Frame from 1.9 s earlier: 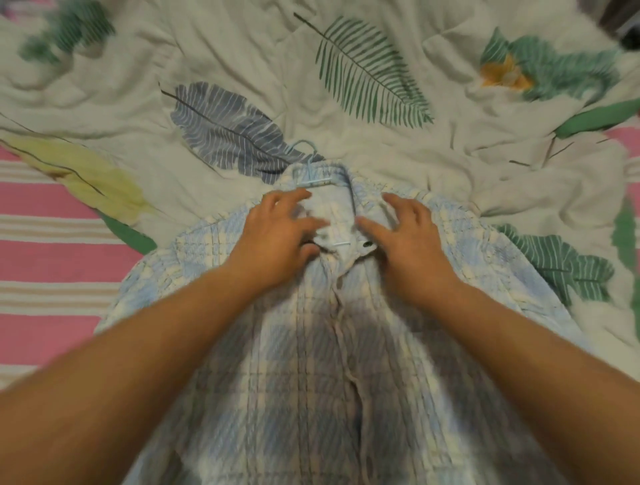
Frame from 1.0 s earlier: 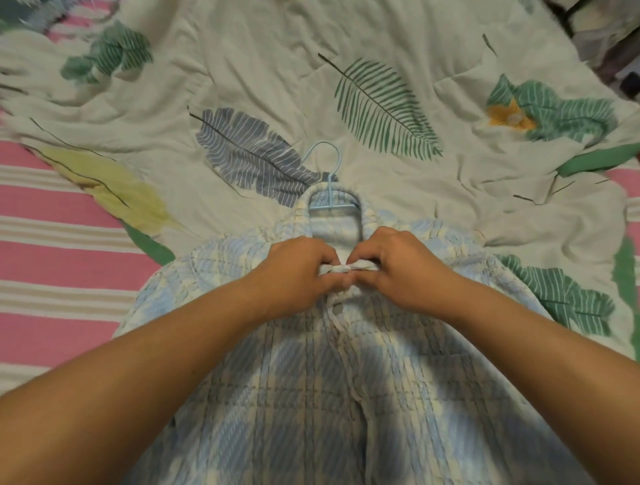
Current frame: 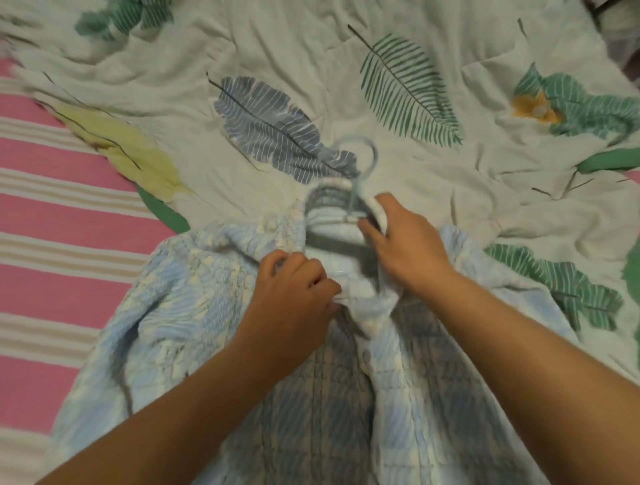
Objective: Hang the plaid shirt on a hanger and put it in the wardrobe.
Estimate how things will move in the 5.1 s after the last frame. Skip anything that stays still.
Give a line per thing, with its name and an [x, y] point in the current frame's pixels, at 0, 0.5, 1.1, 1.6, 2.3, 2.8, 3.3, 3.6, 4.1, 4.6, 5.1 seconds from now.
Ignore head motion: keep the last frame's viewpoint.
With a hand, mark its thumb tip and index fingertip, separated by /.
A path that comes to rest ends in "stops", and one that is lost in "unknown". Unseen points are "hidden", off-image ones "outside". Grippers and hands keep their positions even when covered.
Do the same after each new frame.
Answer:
light blue plaid shirt: [345, 370] outside hidden hidden hidden hidden hidden hidden hidden hidden hidden

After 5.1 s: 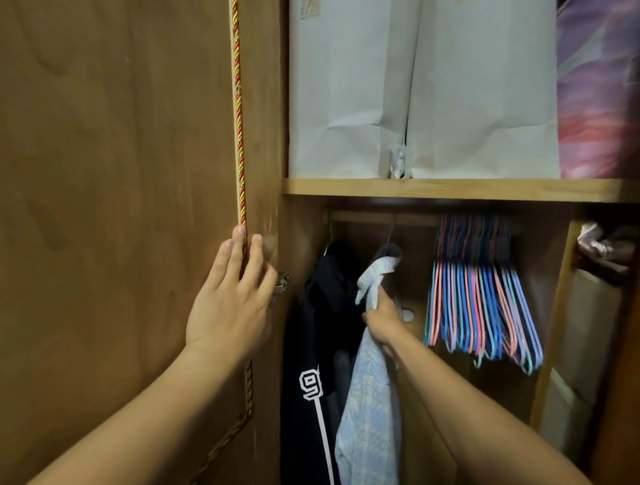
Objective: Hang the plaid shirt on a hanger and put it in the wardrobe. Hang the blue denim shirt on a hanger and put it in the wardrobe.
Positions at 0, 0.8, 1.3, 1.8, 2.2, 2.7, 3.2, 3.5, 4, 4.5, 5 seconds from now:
light blue plaid shirt: [368, 400] [331, 385] [331, 385] [331, 385] [331, 385] hidden hidden hidden hidden hidden hidden
pale blue hanger: [387, 245] [334, 240] [334, 240] [334, 240] hidden hidden hidden hidden hidden hidden hidden
turquoise hanger: hidden [438, 282] [417, 264] [402, 282] [378, 484] hidden hidden hidden hidden hidden hidden
left hand: [266, 295]/[259, 260] [261, 299]/[257, 276] [258, 301]/[254, 284] [276, 312]/[269, 291] outside/[344, 464] unknown
right hand: [367, 317]/[371, 283] [429, 304]/[436, 286] [426, 292]/[421, 278] [425, 301]/[418, 288] outside unknown

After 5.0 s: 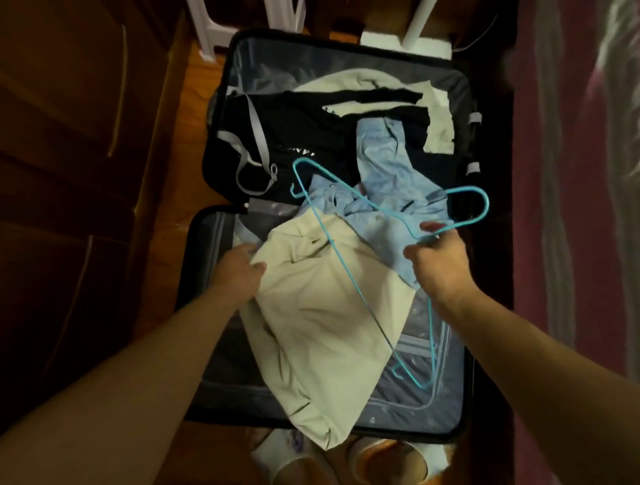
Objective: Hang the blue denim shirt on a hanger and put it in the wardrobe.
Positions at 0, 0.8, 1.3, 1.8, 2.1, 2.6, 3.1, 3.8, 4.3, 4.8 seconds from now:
turquoise hanger: [385, 245] [345, 330] hidden hidden hidden hidden hidden hidden hidden hidden
blue denim shirt with cream lining: [340, 290] [330, 327] hidden hidden hidden hidden hidden hidden hidden hidden
left hand: [265, 262]/[255, 249] [324, 433]/[351, 398] unknown
right hand: [405, 248]/[417, 229] [346, 340]/[348, 332] unknown

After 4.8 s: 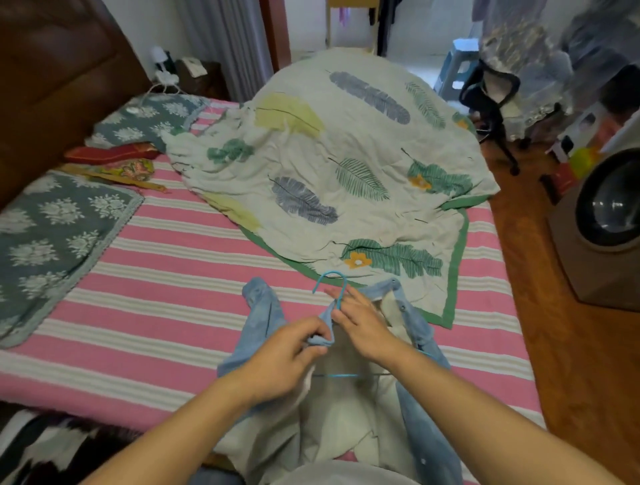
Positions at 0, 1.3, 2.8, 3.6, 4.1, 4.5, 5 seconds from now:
turquoise hanger: [338, 335] [310, 319] outside [379, 86] outside [367, 171] [373, 263]
blue denim shirt with cream lining: [335, 395] [320, 383] [369, 192] [352, 296] [347, 294] [360, 298] [356, 325]
left hand: [324, 347]/[327, 345] [267, 305]/[255, 308] outside/[262, 0] [276, 58]/[240, 100] outside [329, 164]/[319, 174] [342, 400]/[340, 371]
right hand: [330, 310]/[322, 306] [398, 297]/[398, 301] outside [527, 97]/[534, 140] outside [445, 187]/[438, 183] [449, 382]/[467, 377]

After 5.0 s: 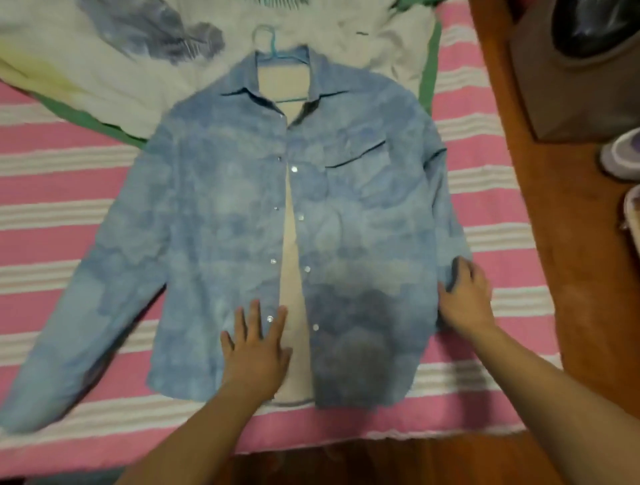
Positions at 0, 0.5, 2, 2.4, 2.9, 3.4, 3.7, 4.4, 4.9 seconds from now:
blue denim shirt with cream lining: [290, 230] [298, 232] [279, 228] [287, 223] [293, 228] [303, 233] [296, 238] [294, 238] [290, 239]
left hand: [289, 344]/[279, 304] [317, 356]/[313, 324] [198, 344]/[192, 331] [243, 334]/[209, 307] [286, 414]/[271, 372] [253, 429]/[271, 401] [265, 411]/[273, 408] [262, 354]/[262, 358] [269, 342]/[262, 352]
right hand: [437, 280]/[457, 266] [533, 254]/[536, 234] [389, 336]/[379, 311] [414, 325]/[414, 303] [449, 347]/[464, 352] [452, 375]/[459, 372] [370, 370]/[375, 350] [299, 356]/[309, 340] [305, 338]/[305, 342]

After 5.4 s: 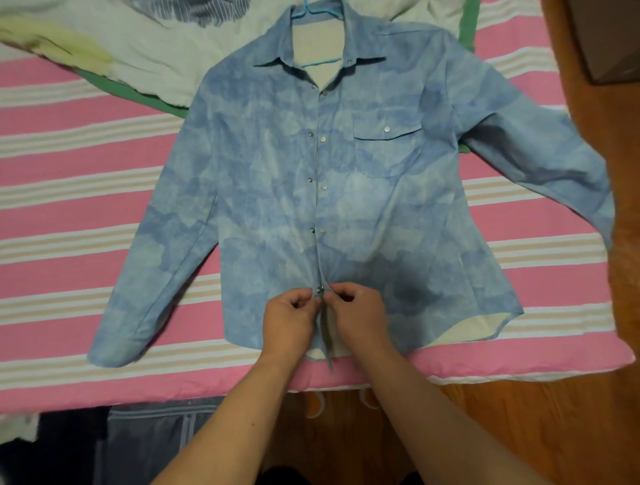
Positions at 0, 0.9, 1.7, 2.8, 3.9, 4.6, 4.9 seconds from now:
blue denim shirt with cream lining: [330, 195] [330, 195] [335, 197] [344, 190] [346, 194] [333, 175] [339, 172]
left hand: [318, 298]/[324, 297] [258, 287]/[232, 260] [333, 234]/[312, 233] [326, 237]/[330, 234] [302, 213]/[299, 181] [282, 165]/[283, 154] [315, 202]/[301, 183]
right hand: [329, 291]/[326, 288] [354, 300]/[350, 291] [347, 231]/[358, 227] [333, 235]/[331, 227] [340, 199]/[339, 175] [304, 96]/[313, 86] [317, 65]/[328, 46]

